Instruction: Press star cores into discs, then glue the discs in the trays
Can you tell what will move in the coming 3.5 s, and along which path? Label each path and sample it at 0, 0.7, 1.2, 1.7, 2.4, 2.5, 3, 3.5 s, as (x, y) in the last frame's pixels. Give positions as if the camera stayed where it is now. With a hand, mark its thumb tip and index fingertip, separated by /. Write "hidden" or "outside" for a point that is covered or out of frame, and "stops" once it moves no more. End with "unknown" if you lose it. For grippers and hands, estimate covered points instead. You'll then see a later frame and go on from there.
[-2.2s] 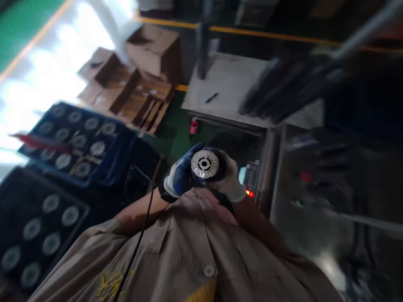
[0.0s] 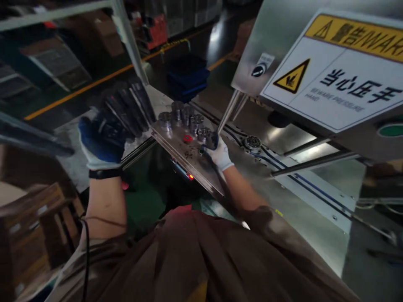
round metal star core: (204, 135) (214, 152) (253, 141) (258, 140) (253, 143) stops
left hand: (100, 116)/(113, 113) (216, 145)/(226, 136) (207, 151)/(212, 145) (208, 154)/(213, 148) (198, 157)/(204, 149) (198, 157)/(204, 150) (188, 153)/(194, 143) (158, 167)/(168, 161)
right hand: (200, 147)/(210, 134) (207, 152)/(218, 135) (246, 137)/(264, 132) (246, 133)/(267, 135) (240, 187)/(254, 190) (240, 187)/(253, 190) (218, 164)/(226, 163) (215, 163)/(224, 164)

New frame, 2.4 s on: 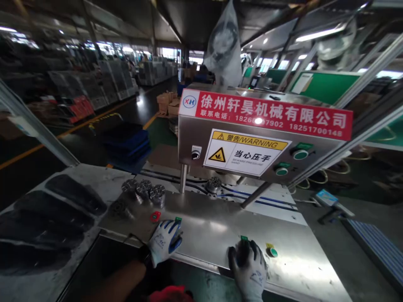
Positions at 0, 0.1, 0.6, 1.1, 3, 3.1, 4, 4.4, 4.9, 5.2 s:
round metal star core: (214, 184) (214, 184) (214, 184) (214, 184) outside outside hidden hidden hidden hidden
left hand: (179, 236)/(181, 223) (179, 236)/(181, 223) (166, 243)/(168, 224) (131, 290)/(142, 266) unknown
right hand: (233, 246)/(245, 239) (234, 247)/(244, 240) (202, 233)/(208, 224) (199, 233)/(207, 226) unknown

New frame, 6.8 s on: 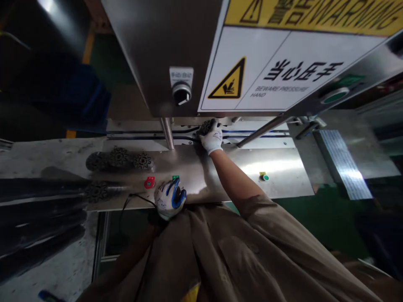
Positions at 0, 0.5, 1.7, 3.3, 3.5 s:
round metal star core: (142, 161) (142, 161) (144, 161) (157, 160) (157, 160)
right hand: (198, 136)/(213, 121) (230, 186)/(243, 170) (137, 171)/(137, 154) (207, 155)/(220, 139) unknown

